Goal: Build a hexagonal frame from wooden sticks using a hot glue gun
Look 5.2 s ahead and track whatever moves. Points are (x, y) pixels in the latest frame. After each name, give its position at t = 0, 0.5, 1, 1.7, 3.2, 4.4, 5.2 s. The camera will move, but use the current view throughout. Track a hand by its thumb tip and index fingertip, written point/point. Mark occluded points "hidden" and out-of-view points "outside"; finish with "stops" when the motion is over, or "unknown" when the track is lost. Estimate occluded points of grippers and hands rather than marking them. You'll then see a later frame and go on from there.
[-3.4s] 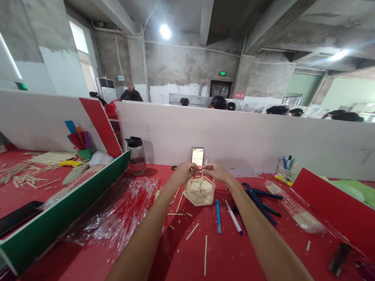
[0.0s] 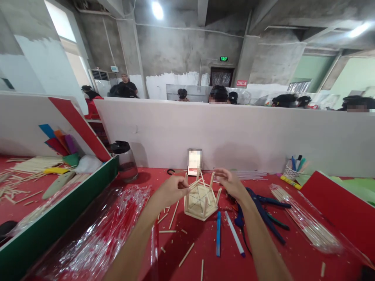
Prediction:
hexagonal wooden stick frame: (202, 199) (201, 193) (200, 190) (200, 191) (199, 195) stops
thin wooden stick: (174, 215) (174, 215) (174, 215) (174, 215) (174, 215) hidden (242, 156)
right hand: (217, 177)/(214, 171) (217, 177)/(214, 175) (215, 176)/(213, 174) (210, 177)/(205, 176) (188, 249)/(185, 253) (176, 219)/(170, 215) (237, 157)/(233, 159)

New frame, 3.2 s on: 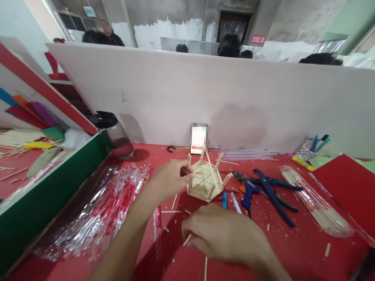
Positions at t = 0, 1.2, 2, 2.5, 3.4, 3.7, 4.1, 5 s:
thin wooden stick: (175, 201) hidden (273, 137) (231, 146) (208, 162) stops
right hand: (194, 239)/(191, 241) (179, 199)/(172, 194) (264, 138)/(254, 140) (231, 145)/(230, 147) (217, 154)/(217, 158) stops

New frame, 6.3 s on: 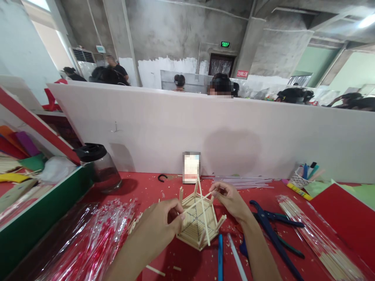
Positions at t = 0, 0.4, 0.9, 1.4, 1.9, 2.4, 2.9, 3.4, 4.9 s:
blue hot glue gun: (243, 245) (243, 245) (243, 245) (243, 245) (244, 228) (256, 223) (264, 193) (234, 193) (231, 196)
thin wooden stick: (197, 202) (203, 197) (242, 234) (191, 276) (192, 269) stops
left hand: (183, 215)/(181, 223) (183, 217)/(182, 222) (181, 214)/(180, 220) (180, 213)/(181, 216) (181, 213)/(181, 216) (181, 212)/(181, 215) (182, 211)/(181, 215) (182, 212)/(181, 216) (182, 213)/(180, 218)
right hand: (210, 190)/(210, 193) (213, 190)/(212, 191) (242, 233)/(243, 232) (195, 278)/(195, 275) (242, 233)/(246, 230) (253, 231)/(264, 237) (251, 196)/(250, 189) (228, 193)/(234, 206) (227, 198)/(236, 212)

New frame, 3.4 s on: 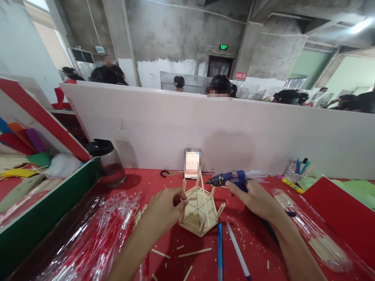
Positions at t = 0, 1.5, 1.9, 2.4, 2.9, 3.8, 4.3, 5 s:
blue hot glue gun: (232, 180) (229, 182) (230, 182) (233, 183) (230, 185) stops
left hand: (185, 201)/(184, 205) (185, 202)/(184, 207) (185, 202)/(184, 207) (186, 201)/(184, 207) (186, 201)/(185, 207) (184, 203)/(186, 197) (180, 202)/(183, 204) (180, 199)/(182, 203)
right hand: (227, 183)/(232, 195) (226, 187)/(234, 200) (226, 187)/(234, 200) (230, 188)/(233, 200) (225, 189)/(234, 203) (226, 190)/(234, 202) (227, 190)/(232, 202) (226, 189)/(231, 200)

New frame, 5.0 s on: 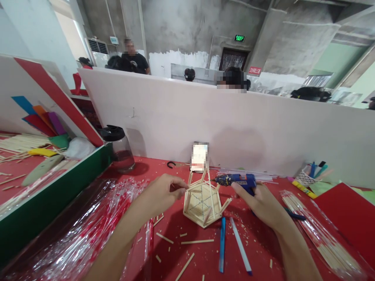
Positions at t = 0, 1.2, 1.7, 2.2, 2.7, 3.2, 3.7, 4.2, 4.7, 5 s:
blue hot glue gun: (240, 181) (237, 186) (221, 194) (221, 195) (220, 196) (225, 196) (247, 185) (243, 185) (220, 197) (223, 203)
left hand: (186, 189)/(188, 193) (186, 190)/(188, 195) (186, 190)/(188, 193) (186, 191)/(189, 195) (186, 190)/(189, 194) (188, 193)/(189, 195) (181, 181)/(177, 182) (174, 171)/(169, 181) (161, 172)/(159, 178) (163, 173)/(157, 180)
right hand: (234, 184)/(238, 196) (232, 191)/(229, 196) (215, 198)/(212, 197) (215, 199)/(217, 202) (213, 200)/(219, 205) (220, 200)/(222, 203) (241, 189)/(245, 199) (236, 189)/(235, 193) (216, 201)/(218, 203) (217, 208)/(220, 211)

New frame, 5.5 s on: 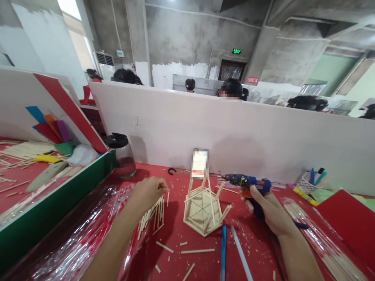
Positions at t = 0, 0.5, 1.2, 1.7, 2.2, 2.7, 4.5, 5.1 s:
hexagonal wooden stick frame: (203, 209) (203, 209) (203, 209) (205, 210) (206, 210) (207, 210) (196, 208) (196, 208)
blue hot glue gun: (250, 183) (250, 184) (256, 187) (255, 208) (244, 209) (244, 208) (235, 214) (235, 214)
left hand: (165, 189)/(164, 194) (154, 194)/(163, 190) (179, 177)/(177, 185) (200, 192)/(200, 191) (202, 193)/(202, 195) (202, 194)/(203, 195) (173, 199)/(173, 202) (145, 213)/(148, 213)
right hand: (250, 185)/(243, 195) (242, 193)/(242, 189) (250, 191)/(256, 202) (249, 210)/(257, 220) (241, 214)/(245, 223) (241, 214)/(244, 220) (220, 227)/(216, 227) (215, 258)/(212, 254)

